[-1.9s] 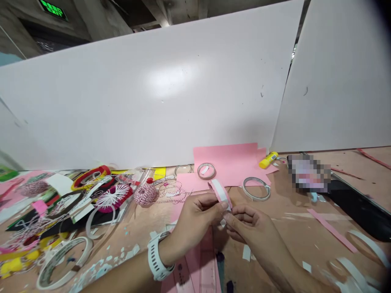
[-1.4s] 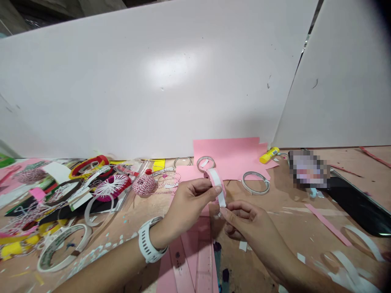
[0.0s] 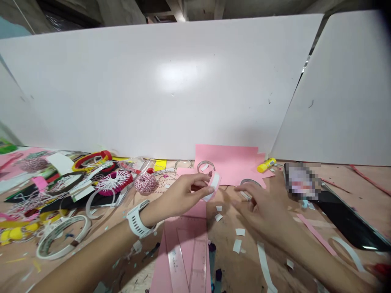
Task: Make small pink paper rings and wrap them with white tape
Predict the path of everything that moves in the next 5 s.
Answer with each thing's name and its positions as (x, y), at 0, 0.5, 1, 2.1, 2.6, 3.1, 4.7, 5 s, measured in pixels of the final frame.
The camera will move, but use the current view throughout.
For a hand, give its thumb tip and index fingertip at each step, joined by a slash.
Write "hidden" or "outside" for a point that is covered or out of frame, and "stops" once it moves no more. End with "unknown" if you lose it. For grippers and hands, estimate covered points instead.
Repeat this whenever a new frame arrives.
pink paper ring with white tape: (212, 186) (209, 220) (207, 231) (207, 231) (207, 231) (207, 231) hidden (211, 219)
thin white tape roll: (250, 188) (242, 184) (214, 195) (197, 180) (196, 178) (204, 191) (224, 176) (224, 176)
strip of white tape: hidden hidden hidden (237, 185) (236, 187) hidden (259, 213) (252, 208)
left hand: (215, 189)/(213, 193) (219, 203)/(220, 193) (222, 212)/(219, 205) (214, 193)/(216, 178) (209, 191)/(212, 180) (220, 212)/(220, 203) unknown
right hand: (235, 201)/(235, 194) (246, 195)/(240, 194) (233, 223)/(227, 190) (256, 190)/(261, 166) (257, 183)/(267, 158) (229, 213)/(225, 212) (249, 198)/(250, 188) (246, 202)/(246, 180)

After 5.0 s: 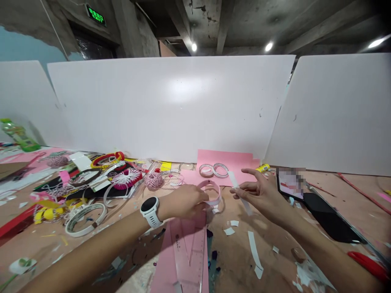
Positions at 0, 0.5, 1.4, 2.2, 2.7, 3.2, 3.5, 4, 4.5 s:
pink paper ring with white tape: (209, 194) (220, 170) (219, 159) (228, 158) (228, 158) (227, 159) (226, 160) (225, 164) (227, 164)
strip of white tape: (241, 194) (236, 182) (236, 199) (239, 190) (239, 190) (237, 191) stops
left hand: (206, 206)/(205, 207) (223, 162)/(224, 161) (225, 181)/(233, 167) (234, 185)/(232, 171) (234, 186)/(233, 172) (233, 184)/(230, 175) (232, 182)/(229, 175) (226, 179)/(229, 174) (227, 183)/(231, 175)
right hand: (236, 187)/(238, 175) (241, 184)/(238, 184) (235, 188)/(232, 182) (236, 184)/(233, 189) (236, 184)/(233, 189) (235, 185)/(231, 190) stops

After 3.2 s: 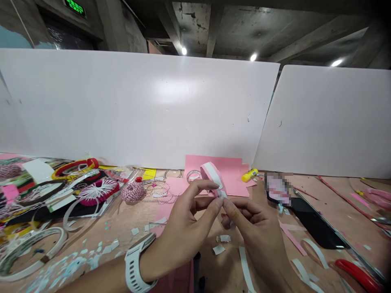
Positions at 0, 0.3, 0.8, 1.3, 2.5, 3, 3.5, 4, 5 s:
strip of white tape: (227, 208) (227, 208) (226, 213) (228, 211) (228, 211) (228, 216) (228, 216) (228, 221) (218, 241)
left hand: (222, 201)/(219, 189) (222, 198)/(218, 189) (215, 194)/(218, 187) (216, 199)/(220, 187) (218, 203)/(220, 189) (220, 203)/(219, 189) (221, 202)/(219, 189) (220, 202)/(219, 189) (214, 203)/(223, 203)
right hand: (225, 201)/(221, 205) (224, 203)/(221, 206) (223, 206)/(219, 211) (225, 205)/(220, 208) (225, 205)/(220, 210) (223, 205)/(219, 212) (223, 207)/(219, 210) (222, 204)/(218, 209) (214, 206)/(211, 207)

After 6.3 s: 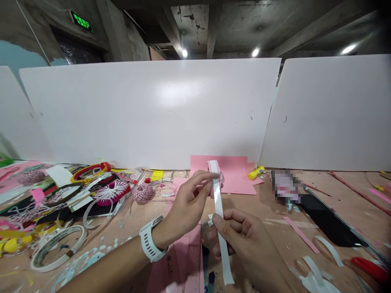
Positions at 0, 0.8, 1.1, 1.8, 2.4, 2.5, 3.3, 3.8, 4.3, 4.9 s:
pink paper ring with white tape: (214, 177) (217, 175) (219, 175) (217, 181) stops
strip of white tape: (222, 229) (242, 240) (246, 241) (233, 215) (226, 211) (226, 211) (224, 212) (223, 214) stops
left hand: (214, 182)/(222, 177) (219, 197)/(228, 178) (221, 200)/(229, 180) (225, 196)/(223, 178) (220, 190)/(217, 174) (220, 190)/(217, 173) (218, 190)/(222, 179) (217, 188)/(217, 173) (217, 189)/(220, 175) (220, 191)/(220, 174)

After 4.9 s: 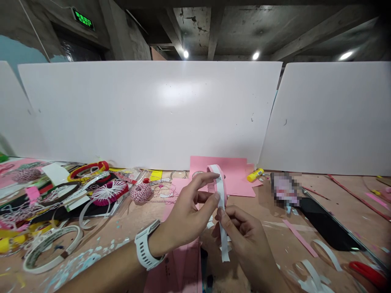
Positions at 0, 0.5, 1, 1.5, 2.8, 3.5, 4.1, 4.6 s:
pink paper ring with white tape: (217, 185) (216, 185) (215, 183) (209, 179) (206, 192) (207, 197) (211, 203) (210, 191)
strip of white tape: (222, 217) (221, 217) (220, 218) (217, 217) (210, 207) (210, 208) (214, 208) (215, 202)
left hand: (221, 193)/(221, 176) (222, 191)/(220, 178) (222, 193)/(225, 183) (217, 186)/(216, 173) (212, 179)/(213, 174) (214, 185)/(214, 176) (217, 192)/(220, 184) (214, 184)/(218, 177)
right hand: (219, 209)/(217, 226) (218, 211)/(218, 228) (216, 213)/(212, 222) (211, 212)/(207, 211) (209, 217)/(215, 201) (208, 216)/(209, 205) (211, 216)/(217, 199) (216, 210)/(218, 201)

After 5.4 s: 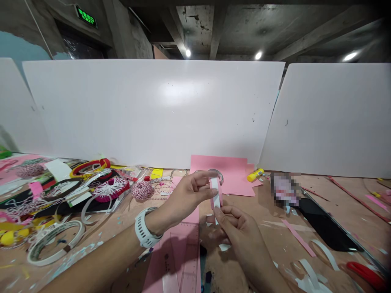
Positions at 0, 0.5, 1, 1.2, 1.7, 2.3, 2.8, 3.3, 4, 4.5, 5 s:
pink paper ring with white tape: (215, 194) (216, 182) (215, 186) (210, 176) (213, 184) (213, 193) (209, 190) (214, 198) (203, 192) (206, 220) (210, 235)
thin white tape roll: (216, 176) (216, 176) (216, 176) (216, 176) (216, 176) (216, 176) (216, 176) (216, 176) (216, 176) (213, 179) (226, 226)
strip of white tape: (216, 199) (219, 198) (217, 195) (212, 188) (215, 193) (214, 194) (209, 191) (216, 194) (205, 198) hidden hidden
left hand: (221, 191)/(223, 177) (224, 196)/(226, 177) (222, 194)/(223, 176) (217, 186)/(217, 167) (219, 188)/(219, 170) (218, 188)/(220, 173) (212, 183)/(215, 174) (215, 185)/(215, 178) (211, 190)/(212, 191) (218, 205)/(220, 199) (228, 224)/(236, 221)
right hand: (214, 206)/(213, 218) (213, 206)/(213, 211) (216, 201)/(212, 215) (212, 206)/(211, 227) (214, 206)/(210, 214) (212, 207)/(210, 219) (214, 207)/(219, 219) (217, 205)/(215, 207) (223, 193)/(222, 184) (213, 184)/(215, 182) (248, 226)/(238, 215)

